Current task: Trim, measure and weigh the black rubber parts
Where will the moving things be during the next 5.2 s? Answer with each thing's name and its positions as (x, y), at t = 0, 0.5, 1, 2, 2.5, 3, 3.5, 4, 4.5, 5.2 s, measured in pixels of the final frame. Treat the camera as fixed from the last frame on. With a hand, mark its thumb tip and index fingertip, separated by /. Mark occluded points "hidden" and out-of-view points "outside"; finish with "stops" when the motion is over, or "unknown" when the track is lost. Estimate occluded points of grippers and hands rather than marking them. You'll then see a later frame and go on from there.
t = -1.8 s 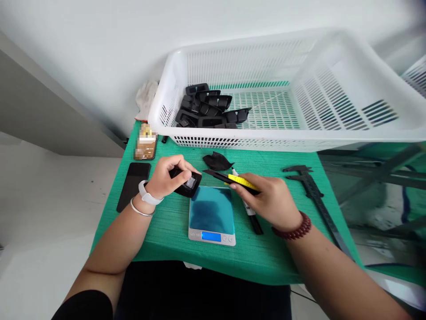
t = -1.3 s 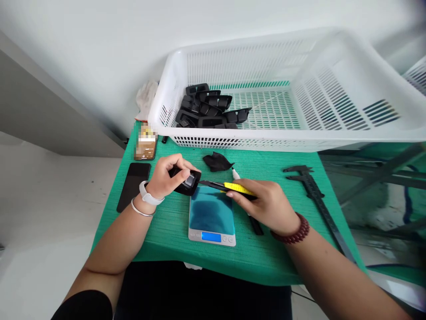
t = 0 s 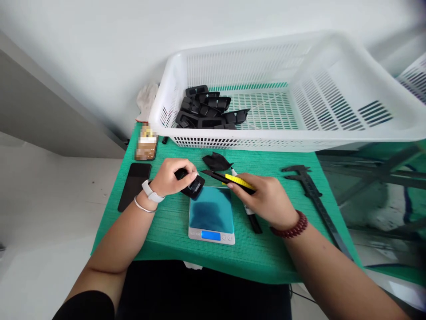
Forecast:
black rubber part: (191, 184) (193, 182) (191, 168) (188, 167) (188, 167) (190, 171) (191, 174) (191, 171) (190, 169) (159, 161)
left hand: (197, 175)/(192, 178) (204, 187)/(195, 167) (199, 181)/(189, 157) (197, 174)/(193, 151) (196, 175)/(197, 151) (196, 177)/(199, 153) (196, 181)/(202, 157) (197, 180)/(201, 155) (191, 172)/(196, 152) (169, 159)/(168, 151)

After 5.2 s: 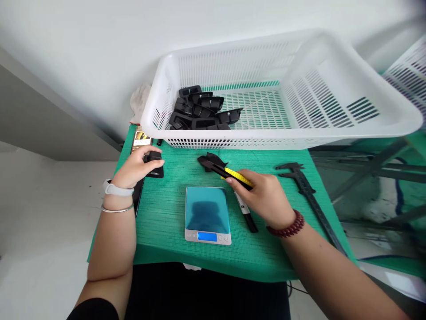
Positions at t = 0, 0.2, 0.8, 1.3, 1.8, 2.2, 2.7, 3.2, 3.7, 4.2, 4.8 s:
black rubber part: (154, 164) (151, 162) (163, 159) (161, 156) (161, 158) (167, 161) (162, 161) (153, 158) (157, 158) (160, 167) (180, 167)
left hand: (164, 161)/(163, 153) (160, 158)/(157, 152) (171, 161)/(165, 145) (166, 151)/(159, 142) (168, 154)/(151, 138) (176, 159)/(159, 140) (163, 148)/(155, 141) (154, 146)/(148, 129) (159, 147)/(148, 129) (162, 152)/(142, 147) (179, 151)/(178, 153)
right hand: (228, 179)/(233, 183) (228, 179)/(233, 183) (228, 178)/(230, 175) (229, 174)/(232, 170) (228, 174)/(231, 171) (228, 175)/(231, 172) (222, 182)/(224, 177) (229, 184)/(226, 182) (232, 182)/(229, 181) (229, 182)/(227, 180) (227, 178)/(227, 174)

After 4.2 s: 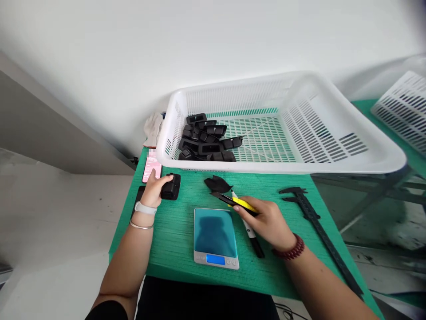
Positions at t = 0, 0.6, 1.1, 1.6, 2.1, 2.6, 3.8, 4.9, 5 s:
black rubber part: (170, 187) (190, 190) (190, 195) stops
yellow and black utility knife: (240, 204) (239, 199) (230, 205) (228, 208) (227, 211) (226, 214) (229, 208) (233, 202) (231, 200)
left hand: (173, 174)/(155, 168) (189, 177)/(188, 177) (188, 181)/(187, 173) (188, 183)/(191, 183) (189, 182)/(191, 184) (188, 182)/(191, 183) (187, 182)/(188, 183) (187, 184)/(191, 182) (187, 183)/(191, 182)
right hand: (235, 206)/(233, 202) (233, 202)/(233, 198) (225, 206)/(228, 202) (224, 209)/(230, 205) (223, 212)/(229, 209) (223, 215)/(228, 211) (225, 209)/(232, 208) (228, 205)/(234, 201) (229, 203)/(235, 200)

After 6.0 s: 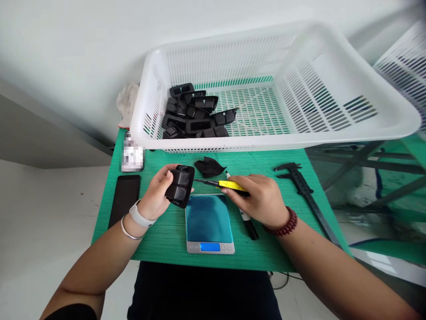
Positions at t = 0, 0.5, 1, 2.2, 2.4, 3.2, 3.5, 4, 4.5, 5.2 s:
black rubber part: (180, 186) (182, 186) (179, 184) (174, 188) (174, 191) (175, 205) (176, 203) (176, 201) (178, 198) (180, 188)
yellow and black utility knife: (227, 186) (223, 194) (230, 180) (228, 186) (227, 190) (227, 191) (227, 197) (227, 195) (227, 192) (226, 185)
left hand: (173, 170)/(179, 168) (174, 173)/(180, 168) (174, 172)/(181, 166) (172, 174)/(181, 167) (171, 177)/(181, 169) (174, 193)/(188, 179) (173, 190)/(186, 179) (174, 189)/(186, 179) (176, 188)/(185, 179) (191, 198)/(182, 173)
right hand: (221, 192)/(225, 186) (219, 195)/(224, 189) (224, 185)/(229, 180) (222, 191)/(226, 184) (222, 194)/(224, 187) (222, 195)/(224, 192) (222, 201)/(225, 199) (221, 199)/(223, 198) (221, 196)/(223, 193) (222, 190)/(226, 187)

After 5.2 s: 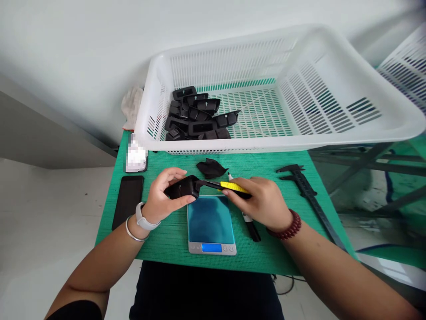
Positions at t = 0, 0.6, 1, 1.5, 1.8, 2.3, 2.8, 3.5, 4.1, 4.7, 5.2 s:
black rubber part: (182, 188) (182, 189) (184, 190) (184, 189) (186, 189) (187, 183) (191, 186) (193, 187) (191, 188) (178, 177) (177, 177)
yellow and black utility knife: (228, 187) (227, 190) (227, 192) (228, 189) (227, 191) (230, 186) (229, 186) (228, 188) (233, 182) (221, 203) (227, 192)
left hand: (193, 199)/(185, 174) (193, 198)/(183, 174) (193, 198)/(184, 176) (193, 198)/(184, 177) (192, 195)/(188, 175) (179, 185)/(184, 164) (181, 188)/(184, 167) (184, 189)/(187, 169) (194, 201)/(187, 172) (172, 175)/(176, 169) (171, 182)/(170, 162)
right hand: (224, 191)/(228, 189) (223, 191)/(228, 189) (222, 192)/(227, 189) (223, 192)/(226, 189) (223, 193)/(227, 190) (223, 191)/(226, 189) (224, 191)/(226, 188) (223, 192)/(226, 190) (226, 188)/(228, 186) (216, 206)/(222, 201) (222, 195)/(224, 193)

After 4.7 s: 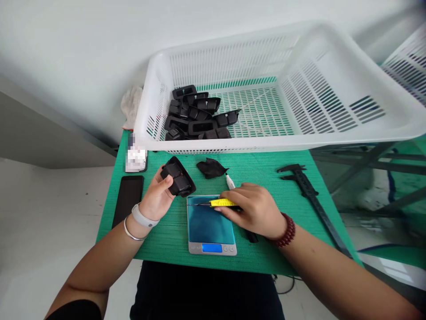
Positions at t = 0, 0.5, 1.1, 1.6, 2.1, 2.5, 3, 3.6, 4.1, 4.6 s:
yellow and black utility knife: (221, 204) (227, 192) (229, 187) (231, 185) (232, 186) (231, 187) (231, 187) (230, 192) (232, 199) (232, 204)
left hand: (171, 175)/(176, 169) (171, 182)/(170, 162) (169, 181)/(170, 166) (183, 194)/(175, 179) (182, 193)/(175, 176) (182, 193)/(177, 177) (181, 193)/(176, 176) (183, 194)/(175, 180) (182, 198)/(175, 183) (183, 198)/(175, 184)
right hand: (217, 207)/(222, 201) (222, 195)/(224, 193) (224, 191)/(228, 188) (227, 190)/(229, 187) (226, 190)/(228, 188) (226, 191)/(226, 188) (226, 191)/(226, 188) (223, 195)/(233, 209) (223, 195)/(228, 211) (225, 199)/(229, 217)

